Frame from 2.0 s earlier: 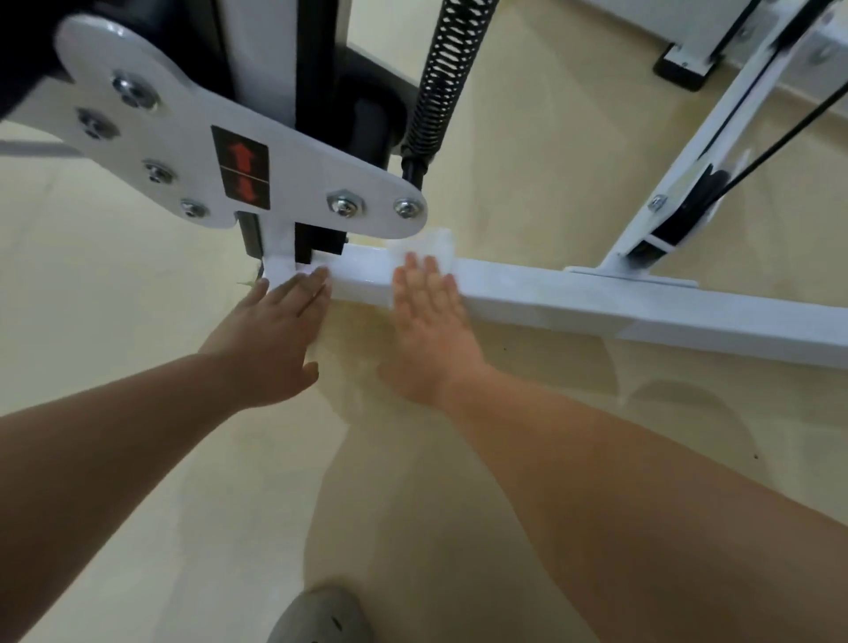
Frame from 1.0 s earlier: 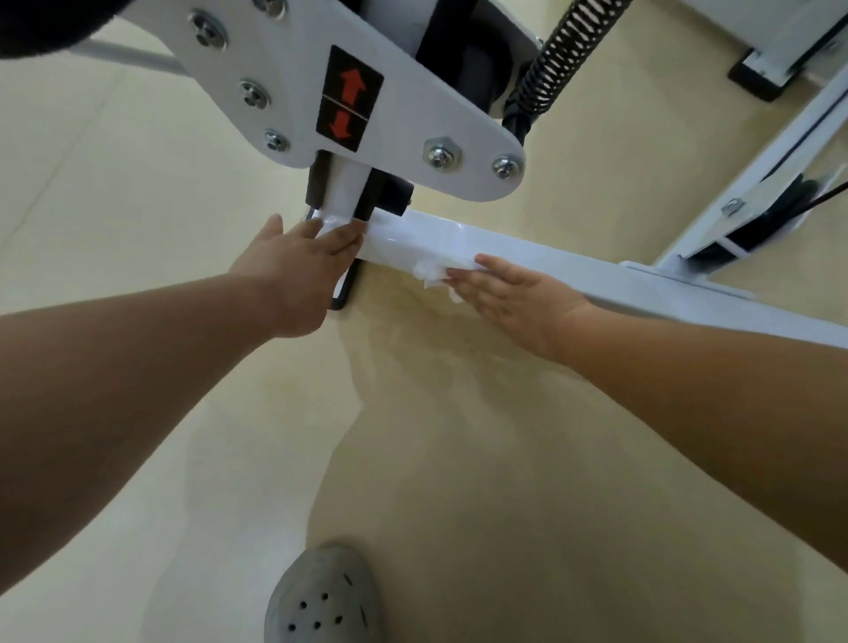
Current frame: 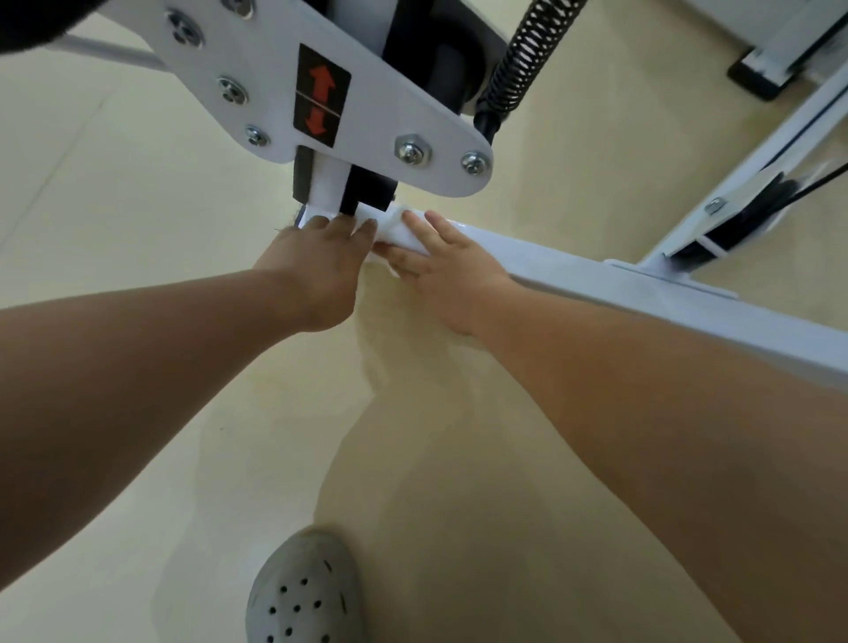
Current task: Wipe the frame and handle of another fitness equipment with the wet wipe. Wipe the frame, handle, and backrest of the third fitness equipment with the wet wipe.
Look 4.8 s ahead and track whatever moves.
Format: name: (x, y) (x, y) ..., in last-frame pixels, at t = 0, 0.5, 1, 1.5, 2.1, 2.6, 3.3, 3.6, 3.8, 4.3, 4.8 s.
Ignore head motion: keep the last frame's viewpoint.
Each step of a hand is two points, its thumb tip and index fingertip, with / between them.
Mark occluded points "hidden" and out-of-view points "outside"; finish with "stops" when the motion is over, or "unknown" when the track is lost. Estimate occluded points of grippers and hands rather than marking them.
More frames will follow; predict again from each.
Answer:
white wet wipe: (395, 233) (582, 241) (582, 243) (511, 226) (693, 298) (811, 314) (834, 349) outside outside outside hidden
left hand: (344, 266)/(365, 216) (463, 313)/(483, 239) (445, 315)/(480, 239) (393, 314)/(411, 250) (560, 359)/(601, 277) (628, 369)/(641, 299) (838, 343)/(844, 312) outside outside outside unknown
right hand: (429, 291)/(381, 252) (528, 335)/(567, 244) (532, 331)/(572, 240) (490, 317)/(502, 230) (632, 387)/(688, 296) (716, 391)/(798, 315) outside/(828, 345) outside outside outside unknown

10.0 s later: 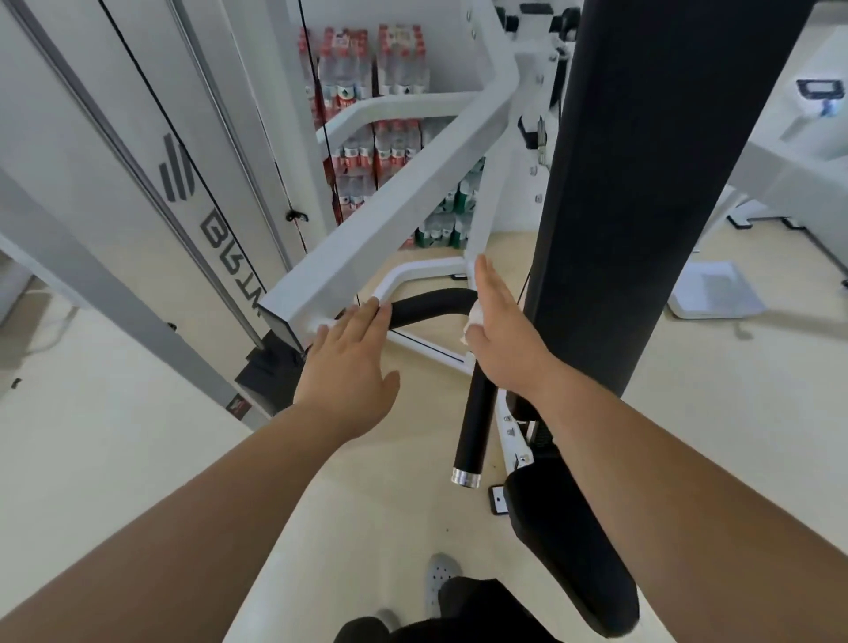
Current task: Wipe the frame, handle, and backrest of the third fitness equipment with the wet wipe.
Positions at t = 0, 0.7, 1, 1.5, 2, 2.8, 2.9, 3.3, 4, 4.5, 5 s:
white wet wipe: (473, 322) (477, 307) (485, 312) (428, 307) (415, 316) (376, 319) (372, 320) (468, 318) (488, 324) (471, 416) (462, 443)
left hand: (392, 359)/(380, 294) (386, 368)/(380, 297) (380, 374)/(379, 297) (379, 375)/(381, 300) (379, 371)/(383, 300) (312, 285)/(306, 294) (312, 286)/(308, 294) (313, 285)/(308, 298) (404, 380)/(426, 307) (410, 388)/(433, 298) (404, 390)/(435, 300)
right hand: (471, 322)/(479, 258) (469, 320)/(498, 239) (468, 317)/(492, 287) (435, 296)/(415, 273) (422, 307)/(405, 282) (358, 321)/(371, 303) (375, 315)/(388, 299) (460, 354)/(490, 291) (433, 393)/(479, 344) (431, 427)/(497, 383) (411, 470)/(490, 411)

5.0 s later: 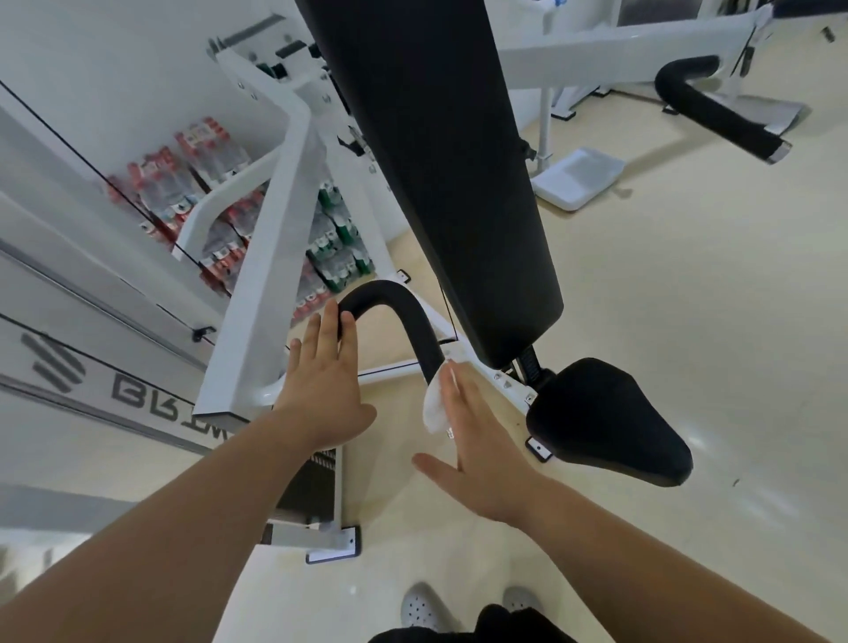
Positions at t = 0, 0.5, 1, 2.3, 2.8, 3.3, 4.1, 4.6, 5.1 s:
white wet wipe: (437, 402) (441, 407) (353, 297) hidden (219, 327) (222, 338) (197, 355) (238, 272) (259, 214)
left hand: (370, 398)/(344, 310) (363, 397)/(344, 311) (275, 364)/(252, 316) (188, 339)/(221, 345) (197, 372)/(227, 372) (200, 396)/(225, 394) (171, 326)/(201, 325) (198, 271)/(224, 273) (231, 255)/(243, 266)
right hand: (412, 453)/(442, 362) (419, 473)/(440, 376) (339, 316)/(351, 255) (170, 346)/(219, 289) (190, 356)/(236, 321) (191, 376)/(246, 341) (171, 373)/(205, 322) (239, 307)/(226, 264) (253, 251)/(256, 212)

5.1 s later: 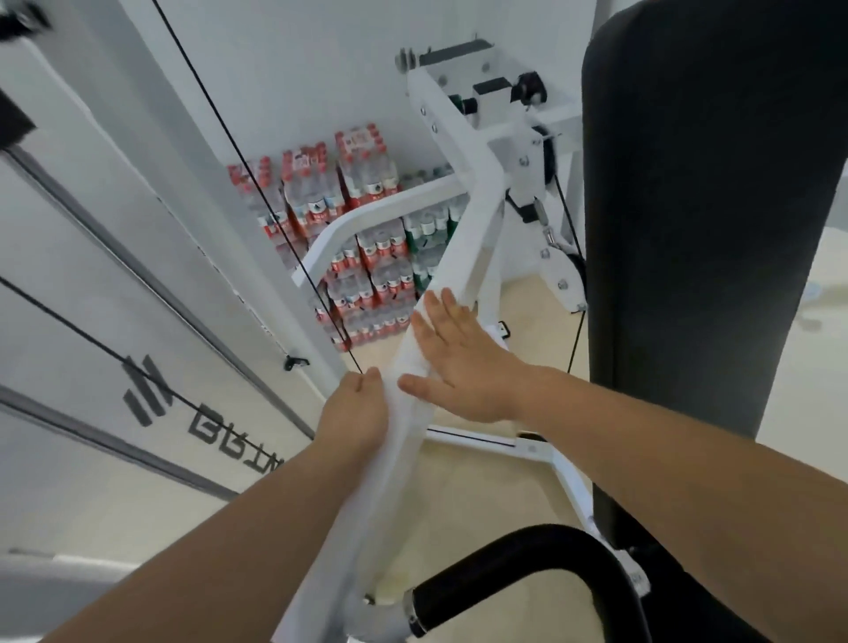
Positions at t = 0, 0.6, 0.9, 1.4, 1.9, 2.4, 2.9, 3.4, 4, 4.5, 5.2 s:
white wet wipe: (421, 325) hidden hidden hidden hidden hidden hidden (447, 247) stops
left hand: (369, 366)/(375, 370) (367, 354)/(368, 358) (328, 367)/(358, 372) (362, 437)/(377, 433) (356, 450)/(371, 440) (359, 416)/(371, 420) (409, 321)/(411, 334) (407, 318)/(400, 346) (409, 319)/(408, 340) (428, 268)/(432, 280) (442, 248)/(439, 264)
right hand: (401, 383)/(415, 313) (380, 372)/(449, 343) (361, 361)/(436, 358) (370, 395)/(426, 405) (375, 367)/(433, 384) (387, 298)/(459, 308) (420, 243)/(479, 252) (424, 255)/(451, 229) (421, 262)/(450, 229) (428, 276)/(445, 242) (445, 200)/(473, 183)

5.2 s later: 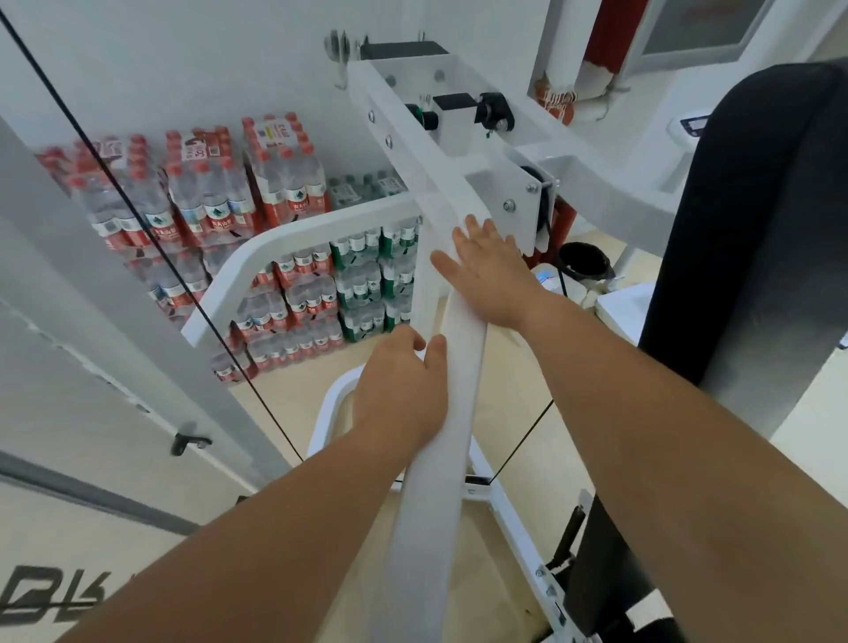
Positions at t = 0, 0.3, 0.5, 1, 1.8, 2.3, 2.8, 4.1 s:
white wet wipe: (450, 345) (450, 346) (455, 269) (434, 388) (482, 316) (507, 277) (506, 250) outside
left hand: (435, 331)/(424, 346) (436, 361)/(416, 379) (429, 396)/(425, 413) (423, 393)/(403, 404) (450, 345)/(453, 335) (461, 344)/(456, 326) (462, 341)/(449, 321) (282, 640)/(359, 601)
right hand: (432, 259)/(458, 231) (451, 410)/(437, 331) (447, 289)/(449, 258) (413, 414)/(438, 385) (459, 281)/(489, 263) (493, 262)/(487, 270) (488, 237)/(484, 247) outside

